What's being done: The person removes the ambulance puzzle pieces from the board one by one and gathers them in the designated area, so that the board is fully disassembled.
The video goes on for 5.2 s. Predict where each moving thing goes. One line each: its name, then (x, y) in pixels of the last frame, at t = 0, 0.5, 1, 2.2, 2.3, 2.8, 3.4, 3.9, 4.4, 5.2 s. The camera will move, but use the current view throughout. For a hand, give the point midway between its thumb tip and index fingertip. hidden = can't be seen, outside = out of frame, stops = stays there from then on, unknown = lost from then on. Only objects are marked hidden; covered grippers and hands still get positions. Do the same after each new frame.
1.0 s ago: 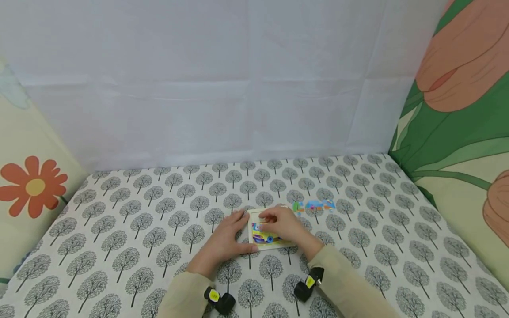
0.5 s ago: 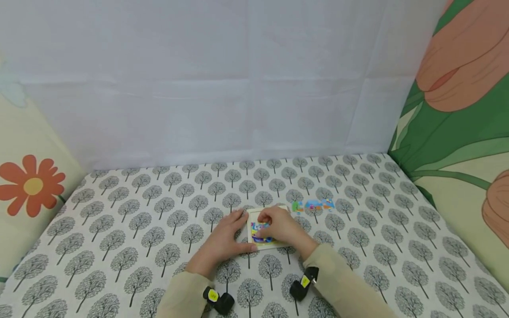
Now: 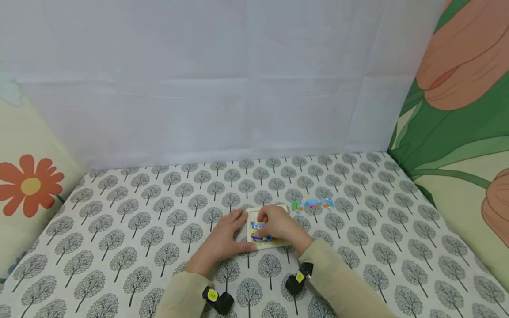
puzzle piece with blue windshield: (255, 226) (256, 225) (256, 225) (261, 221) (265, 220) (279, 216) (291, 219) (299, 220) stops
right hand: (242, 228) (242, 227) (241, 226) (247, 214) (251, 213) (264, 209) (277, 210) (283, 211) stops

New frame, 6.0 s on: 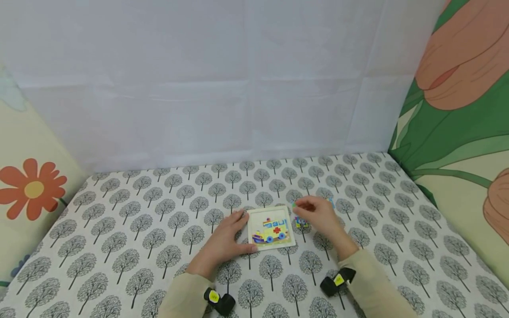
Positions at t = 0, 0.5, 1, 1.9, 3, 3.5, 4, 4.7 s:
right hand: (277, 206) (265, 211) (255, 214) (249, 221) stops

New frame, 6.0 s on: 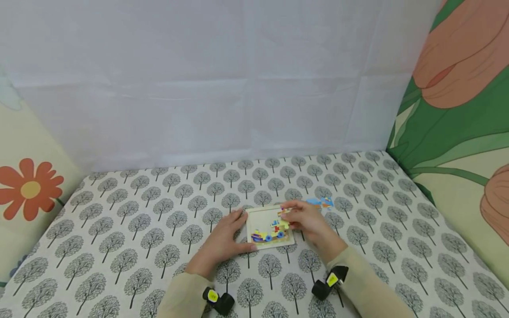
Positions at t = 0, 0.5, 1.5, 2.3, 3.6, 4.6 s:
yellow puzzle piece with window: (284, 220) (301, 220) (316, 218) (315, 218) hidden (317, 218)
right hand: (264, 211) (281, 209) (296, 212) (297, 212) (284, 201) (259, 220)

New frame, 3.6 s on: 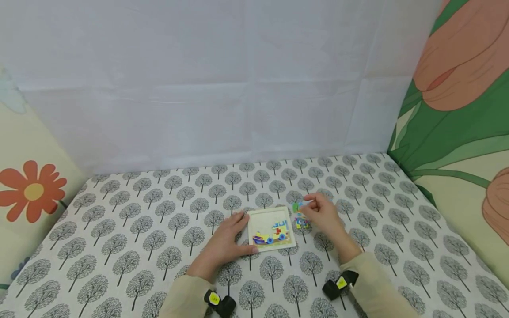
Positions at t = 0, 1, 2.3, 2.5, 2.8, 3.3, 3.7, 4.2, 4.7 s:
puzzle piece with red cross: (280, 226) (280, 226) (278, 225) (278, 225) (279, 224) (280, 224) (279, 224) (282, 219) (291, 216)
right hand: (286, 203) (260, 222) (258, 225) (258, 225) (259, 225) (259, 224) (258, 225) (259, 217) (271, 210)

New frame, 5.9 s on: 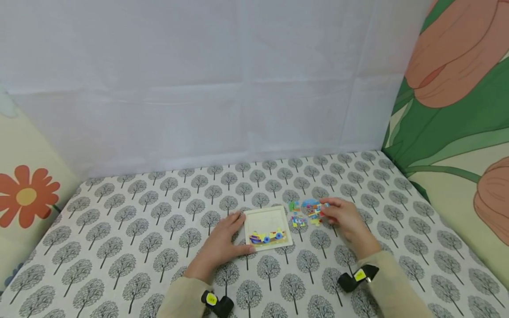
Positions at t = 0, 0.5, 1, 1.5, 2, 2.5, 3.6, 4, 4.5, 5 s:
right hand: (303, 203) (309, 206) (311, 209) (310, 209) (312, 207) (311, 196) (266, 212) (252, 222) (240, 233) (240, 239)

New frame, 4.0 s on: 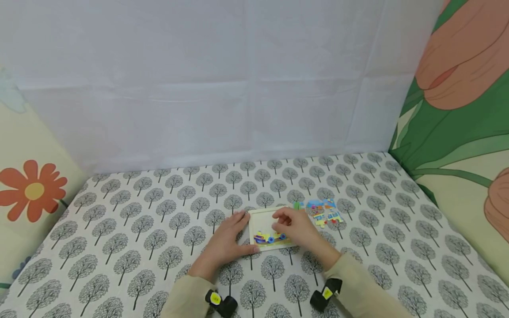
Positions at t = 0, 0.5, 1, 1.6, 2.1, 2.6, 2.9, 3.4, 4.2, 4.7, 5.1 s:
puzzle piece with purple bumper: (260, 239) (260, 239) (258, 239) (258, 238) (259, 237) (258, 237) (260, 235) (266, 230) (286, 230) (297, 234) (303, 237)
right hand: (256, 221) (244, 232) (244, 238) (244, 238) (246, 236) (244, 232) (244, 229) (249, 221) (267, 222) (280, 225) (286, 228)

